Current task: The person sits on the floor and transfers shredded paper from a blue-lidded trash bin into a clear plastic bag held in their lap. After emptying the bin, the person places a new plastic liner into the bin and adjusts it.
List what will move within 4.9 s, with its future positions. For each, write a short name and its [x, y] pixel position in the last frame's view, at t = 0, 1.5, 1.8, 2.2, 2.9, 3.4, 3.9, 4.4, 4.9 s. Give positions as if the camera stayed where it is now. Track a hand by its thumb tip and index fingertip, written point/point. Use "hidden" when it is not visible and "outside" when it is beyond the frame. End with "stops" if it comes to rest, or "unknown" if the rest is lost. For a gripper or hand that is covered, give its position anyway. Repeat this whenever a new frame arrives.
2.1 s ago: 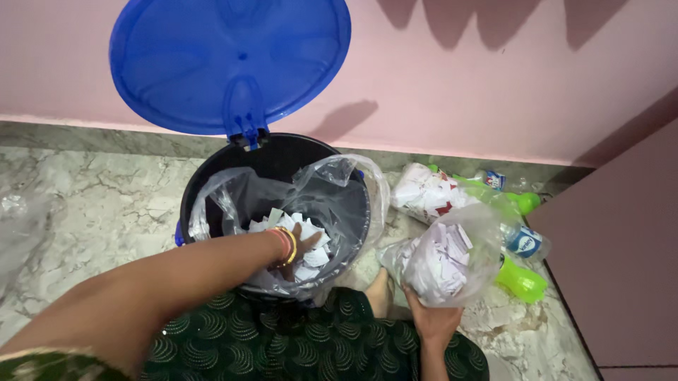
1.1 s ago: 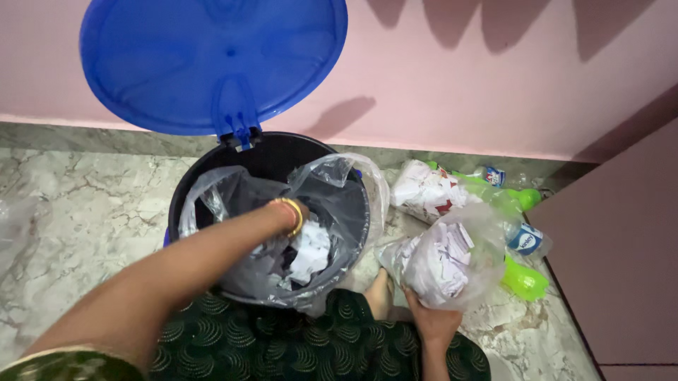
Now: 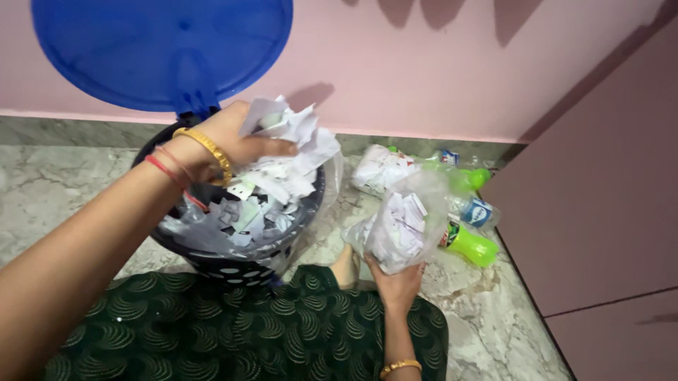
clear plastic bag of paper scraps: [405, 224] [398, 220] [404, 228] [404, 227] [404, 225] [402, 228] [408, 219] [417, 219] [391, 231]
handful of torn paper: [288, 146] [401, 213] hidden hidden hidden hidden hidden hidden hidden
left hand: [293, 153]/[292, 144] [393, 250]/[404, 220] [396, 240]/[429, 199] [415, 227]/[426, 195] [404, 245]/[426, 226] [383, 240]/[393, 231] [408, 238]/[384, 234] [449, 166]/[445, 163] [384, 227]/[406, 230]
right hand: [367, 258]/[412, 245] [369, 263]/[417, 247] [367, 259]/[418, 245] [371, 260]/[421, 244] [373, 259]/[421, 245] [373, 259]/[421, 243] [384, 254]/[430, 242] [375, 255]/[441, 244] [365, 259]/[437, 237]

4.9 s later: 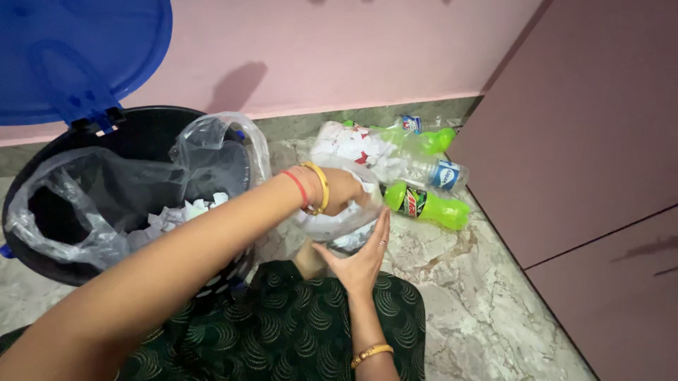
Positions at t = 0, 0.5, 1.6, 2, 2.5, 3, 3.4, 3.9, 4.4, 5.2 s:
clear plastic bag of paper scraps: [341, 210] [340, 199] [329, 213] [349, 204] [355, 210] [354, 210] [358, 209] [330, 216] [327, 213] [334, 219]
left hand: [335, 206]/[360, 205] [354, 233]/[360, 223] [320, 229]/[347, 214] [362, 215]/[358, 205] [362, 218]/[364, 206] [343, 220]/[358, 205] [344, 254]/[340, 218] [347, 247]/[340, 244] [279, 189]/[289, 175] [184, 280]/[207, 217]
right hand: [316, 244]/[388, 208] [347, 235]/[352, 209] [302, 251]/[380, 216] [317, 239]/[378, 212] [349, 245]/[357, 236] [352, 244]/[353, 238] [321, 243]/[378, 222] [332, 242]/[362, 217] [318, 246]/[367, 213] [322, 246]/[369, 214]

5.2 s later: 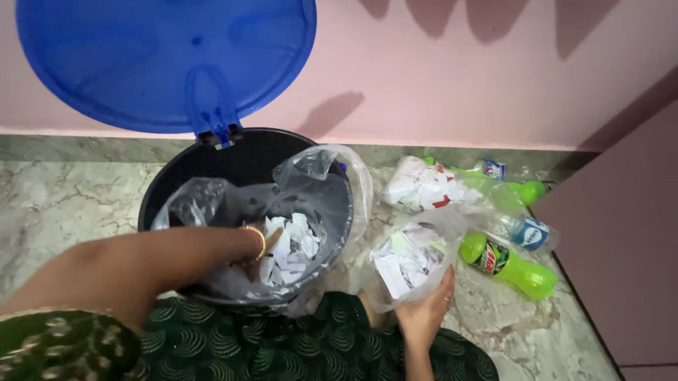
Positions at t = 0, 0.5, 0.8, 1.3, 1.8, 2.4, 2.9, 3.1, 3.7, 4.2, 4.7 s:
clear plastic bag of paper scraps: [411, 262] [412, 265] [410, 261] [410, 256] [415, 247] [423, 250] stops
handful of torn paper: [288, 248] [297, 249] [294, 238] [296, 205] [336, 170] [442, 215] [435, 239] [432, 236] hidden hidden hidden
left hand: [251, 286]/[280, 228] [269, 297]/[284, 263] [277, 258]/[280, 229] [298, 215]/[297, 188] [357, 165]/[356, 151] [442, 206]/[425, 196] [435, 262]/[438, 237] [433, 251]/[438, 230] [406, 270]/[448, 236] [424, 256]/[428, 255] [436, 264]/[437, 255]

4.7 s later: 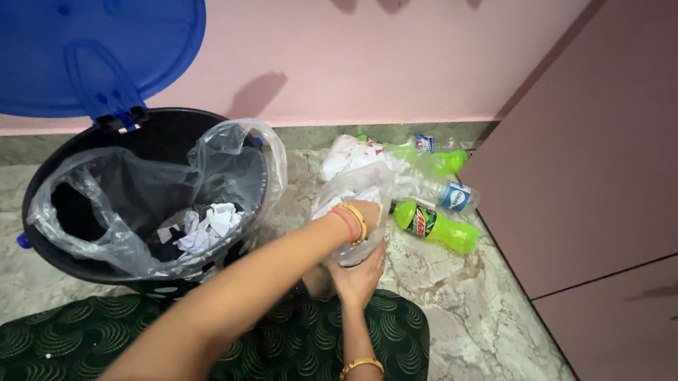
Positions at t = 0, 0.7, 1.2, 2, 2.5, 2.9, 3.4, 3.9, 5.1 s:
left hand: [369, 232]/[370, 224] [338, 243]/[346, 233] [331, 225]/[333, 222] [363, 234]/[371, 227] [373, 229]/[381, 219] [369, 223]/[374, 203] [375, 233]/[372, 232] [371, 211]/[373, 199] [344, 254]/[335, 245]

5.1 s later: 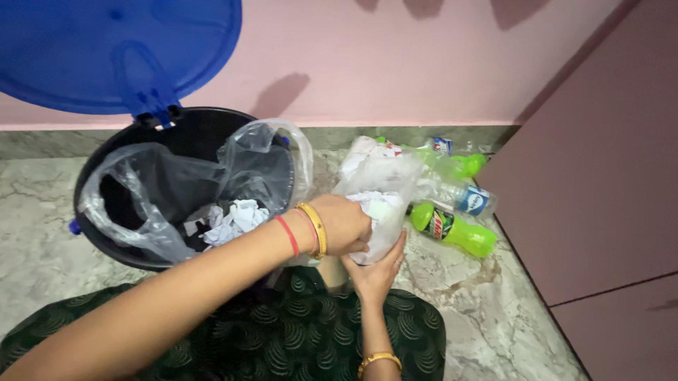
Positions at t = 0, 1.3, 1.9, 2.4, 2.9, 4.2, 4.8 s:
clear plastic bag of paper scraps: [376, 214] [382, 221] [388, 222] [383, 218] [382, 216] stops
handful of torn paper: [233, 222] [241, 262] [259, 250] [255, 250] [235, 195] [384, 209] [382, 211]
left hand: [363, 250]/[354, 241] [230, 280]/[253, 241] [232, 296]/[280, 256] [253, 278]/[271, 252] [243, 197]/[251, 185] [380, 212]/[379, 202] [372, 216]/[394, 204]

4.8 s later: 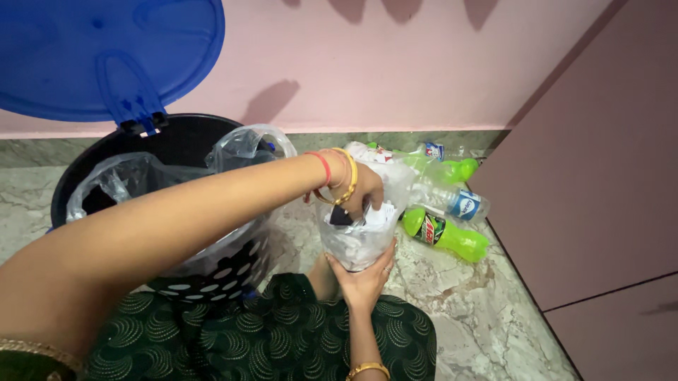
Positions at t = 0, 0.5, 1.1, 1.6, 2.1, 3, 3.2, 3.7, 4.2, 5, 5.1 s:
clear plastic bag of paper scraps: [362, 219] [367, 223] [366, 219] [366, 219] [365, 220] [366, 220] [367, 218] [371, 218] [378, 219] stops
translucent bin liner: [185, 190] [185, 190] [185, 190] [185, 190] [185, 190] [185, 190] [185, 190] [185, 190] [185, 190] [197, 215] [197, 218]
left hand: [354, 221]/[378, 207] [373, 223]/[378, 219] [353, 225]/[356, 230] [355, 238]/[357, 240] [351, 248]/[352, 250] [359, 236]/[364, 234] [358, 225]/[369, 222] [234, 222]/[231, 218] [243, 253]/[246, 240] [240, 262]/[244, 255] [240, 267]/[242, 262]

